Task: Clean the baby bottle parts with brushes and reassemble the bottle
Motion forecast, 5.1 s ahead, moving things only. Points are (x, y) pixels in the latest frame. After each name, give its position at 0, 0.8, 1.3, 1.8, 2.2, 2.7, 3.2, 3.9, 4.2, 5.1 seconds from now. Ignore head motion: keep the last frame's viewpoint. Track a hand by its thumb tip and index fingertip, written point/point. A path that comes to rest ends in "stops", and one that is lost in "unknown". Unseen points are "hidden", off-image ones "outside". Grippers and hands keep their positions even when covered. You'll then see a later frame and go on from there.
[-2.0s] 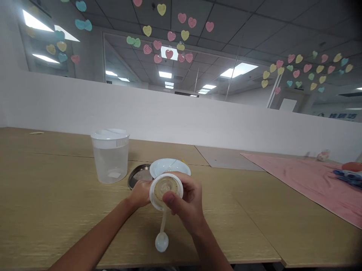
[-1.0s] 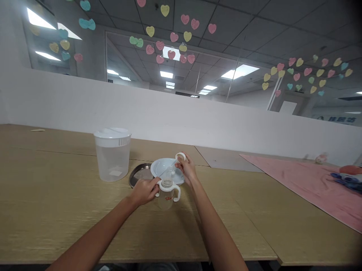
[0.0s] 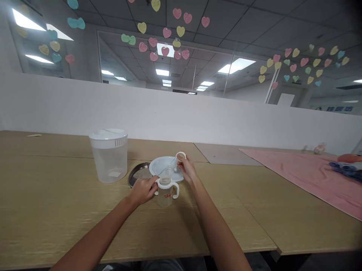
white screw collar ring: (181, 157) (176, 157) (175, 156) (180, 161) (179, 176) (179, 162) (172, 173) (179, 168) stops
clear silicone nipple: (181, 158) (177, 152) (177, 151) (180, 155) (179, 170) hidden hidden hidden hidden hidden
right hand: (178, 156)/(180, 154) (177, 154)/(177, 148) (176, 155)/(178, 147) (180, 154)/(177, 157) (180, 172)/(176, 170) (175, 162)/(177, 162) (169, 166)/(172, 169) (184, 158)/(184, 165) (186, 157)/(185, 164) (180, 156)/(181, 166)

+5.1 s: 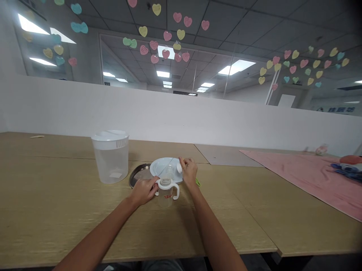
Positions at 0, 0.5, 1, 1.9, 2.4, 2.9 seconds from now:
white screw collar ring: (179, 168) (176, 170) (174, 174) hidden hidden hidden
left hand: (156, 183)/(158, 183) (156, 183)/(158, 182) (156, 184)/(158, 182) (155, 183)/(160, 176) (123, 163)/(98, 160) unknown
right hand: (181, 157)/(182, 167) (175, 162)/(181, 169) (178, 167)/(178, 166) (186, 160)/(184, 160) (194, 162)/(192, 162) (194, 164)/(192, 164)

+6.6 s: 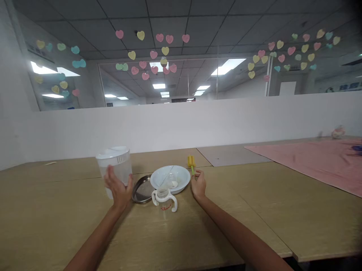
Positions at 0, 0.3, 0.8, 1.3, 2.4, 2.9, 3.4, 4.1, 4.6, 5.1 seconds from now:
straw with white weight ball: hidden hidden (172, 176) (170, 167) hidden hidden (143, 197) stops
clear bottle cap: (171, 178) (171, 178) (171, 178) (171, 178) (171, 178) (172, 178) (172, 150) (177, 155) (146, 177) (145, 188)
yellow sponge brush with green handle: (192, 166) (189, 160) (193, 156) (174, 161) (193, 156) (188, 158) (178, 161) (183, 160) (178, 162) (179, 165)
left hand: (132, 175)/(112, 167) (180, 186)/(172, 187) (176, 170)/(172, 178) (172, 160)/(172, 160) unknown
right hand: (195, 177)/(196, 172) (194, 174)/(194, 169) (195, 172)/(194, 166) (187, 175)/(183, 167) (198, 170)/(196, 167) (195, 170)/(193, 171) (189, 173)/(186, 170) (192, 172)/(190, 168) (190, 173)/(188, 171) (190, 174)/(188, 172)

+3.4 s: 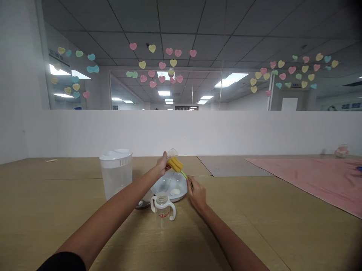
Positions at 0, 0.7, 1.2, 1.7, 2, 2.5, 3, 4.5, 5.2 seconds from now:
clear silicone nipple: hidden hidden hidden hidden (175, 182) (170, 170) (163, 171) hidden hidden
clear bottle cap: (173, 155) (178, 161) (145, 180) (144, 192) stops
yellow sponge brush with green handle: (178, 167) (183, 166) (178, 168) (178, 171) (179, 168) (186, 164) (179, 170) stops
left hand: (165, 151)/(171, 156) (175, 156)/(178, 154) (150, 175)/(151, 172) (150, 177)/(153, 169) (175, 183)/(176, 182) (169, 167)/(170, 166) (163, 166)/(162, 167) (146, 181)/(142, 179) (147, 182)/(145, 181)

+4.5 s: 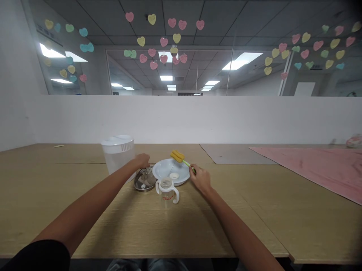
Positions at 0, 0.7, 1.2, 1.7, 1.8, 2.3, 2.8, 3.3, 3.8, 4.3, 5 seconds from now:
white screw collar ring: (174, 175) (174, 175) (174, 175) (174, 175) (174, 175) (177, 175) (174, 144) (146, 165) (140, 171) (144, 173) (147, 174)
yellow sponge brush with green handle: (180, 158) (180, 158) (179, 159) (180, 160) (179, 160) (181, 158) (192, 149) (194, 151) (190, 154) (187, 155) (182, 157)
left hand: (149, 167)/(145, 165) (150, 168)/(148, 167) (147, 171)/(151, 164) (151, 171)/(154, 165) (151, 169)/(154, 164) (174, 179)/(174, 178) (174, 143)/(174, 148) (147, 170)/(146, 162) (144, 175)/(144, 168) (148, 176)/(147, 172) (149, 177)/(147, 173)
right hand: (191, 168)/(191, 167) (190, 168)/(190, 167) (190, 169)/(190, 167) (190, 169)/(190, 168) (190, 169)/(190, 168) (191, 167)/(190, 167) (199, 162)/(197, 163) (200, 163)/(198, 165) (197, 165)/(197, 166) (195, 166)/(194, 167) (192, 167)/(192, 168)

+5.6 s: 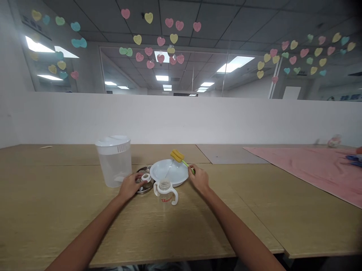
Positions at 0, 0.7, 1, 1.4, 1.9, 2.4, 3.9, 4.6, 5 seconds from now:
clear baby bottle with white handles: (165, 193) (165, 193) (165, 193) (166, 194) (163, 194) (164, 193) (169, 196) (141, 172) (142, 169)
yellow sponge brush with green handle: (180, 158) (180, 159) (181, 157) (179, 158) (179, 158) (178, 159) (178, 160) (181, 149) (158, 169)
left hand: (146, 180)/(144, 176) (144, 176)/(144, 172) (159, 187)/(160, 175) (168, 197)/(167, 183) (167, 195)/(165, 183) (166, 192)/(165, 184) (171, 207)/(166, 192) (150, 178)/(141, 169) (147, 172)/(137, 162)
right hand: (190, 168)/(190, 169) (190, 168)/(190, 169) (190, 167)/(190, 167) (190, 168)/(189, 168) (189, 168)/(189, 168) (189, 169)/(189, 169) (189, 169)/(188, 169) (192, 166)/(189, 159) (180, 178)/(173, 171)

